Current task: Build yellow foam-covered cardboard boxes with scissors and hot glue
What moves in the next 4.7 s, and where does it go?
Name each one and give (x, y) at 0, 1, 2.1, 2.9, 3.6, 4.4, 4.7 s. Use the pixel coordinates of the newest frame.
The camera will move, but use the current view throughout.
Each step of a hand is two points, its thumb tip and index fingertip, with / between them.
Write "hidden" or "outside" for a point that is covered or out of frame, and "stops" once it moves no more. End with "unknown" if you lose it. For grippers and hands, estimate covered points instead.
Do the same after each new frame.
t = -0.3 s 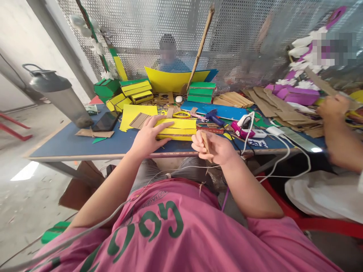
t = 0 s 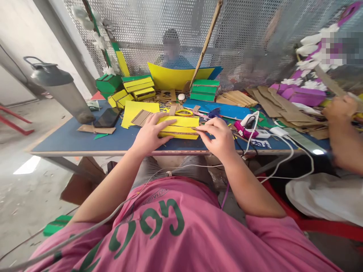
small brown cardboard strip: (203, 131) (196, 138) (197, 135) (202, 133) (217, 131) (225, 127) (215, 132)
right hand: (199, 131)/(196, 131) (193, 136)/(188, 135) (193, 133)/(193, 135) (196, 131)/(198, 134) (202, 128)/(206, 127) (212, 123)/(220, 118) (205, 126)/(207, 125)

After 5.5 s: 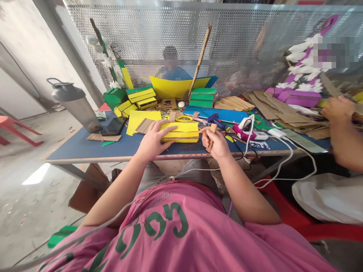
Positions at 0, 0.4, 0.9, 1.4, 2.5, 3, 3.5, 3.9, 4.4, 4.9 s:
yellow foam-covered cardboard box: (179, 132) (178, 132) (179, 132) (179, 133) (181, 130) (162, 119) (172, 110) (145, 119) (158, 118) (152, 117)
small brown cardboard strip: (211, 137) (211, 135) (208, 133) (206, 134) (206, 129) hidden hidden hidden hidden hidden
left hand: (172, 140)/(177, 127) (172, 140)/(177, 128) (172, 139)/(169, 120) (174, 140)/(177, 138) (171, 140)/(167, 116) (153, 121)/(151, 110) (157, 121)/(134, 93) (155, 123)/(144, 114) (164, 128)/(159, 121) (154, 127)/(153, 118)
right hand: (206, 129)/(201, 133) (200, 133)/(202, 133) (195, 137)/(200, 132) (194, 138)/(199, 133) (199, 132)/(202, 127) (195, 134)/(209, 115) (185, 127)/(191, 95) (162, 137)/(163, 115) (172, 124)/(165, 120) (185, 125)/(183, 120)

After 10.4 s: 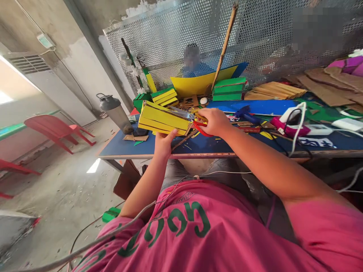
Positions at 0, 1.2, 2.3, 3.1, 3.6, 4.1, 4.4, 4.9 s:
yellow foam-covered cardboard box: (163, 120) (159, 120) (151, 124) (152, 123) (152, 123) (152, 123) (152, 122) (158, 121)
scissors with red and yellow handles: (192, 119) (198, 111) (194, 122) stops
left hand: (177, 129)/(169, 119) (171, 127)/(164, 120) (163, 128)/(154, 121) (164, 129)/(155, 122) (165, 129)/(156, 122) (164, 129)/(155, 120) (164, 129)/(155, 121) (172, 130)/(162, 121)
right hand: (192, 125)/(199, 123) (194, 120)/(206, 121) (199, 126)/(203, 126) stops

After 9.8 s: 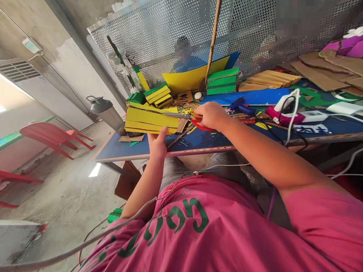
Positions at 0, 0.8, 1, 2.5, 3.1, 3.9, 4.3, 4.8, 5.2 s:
right hand: (193, 120)/(199, 120) (190, 122)/(197, 122) (189, 123)/(198, 122) (190, 123)/(195, 122) (189, 121)/(194, 121) (192, 121)/(197, 121) (191, 121)/(196, 122) (190, 126)/(196, 122) (188, 128)/(196, 123)

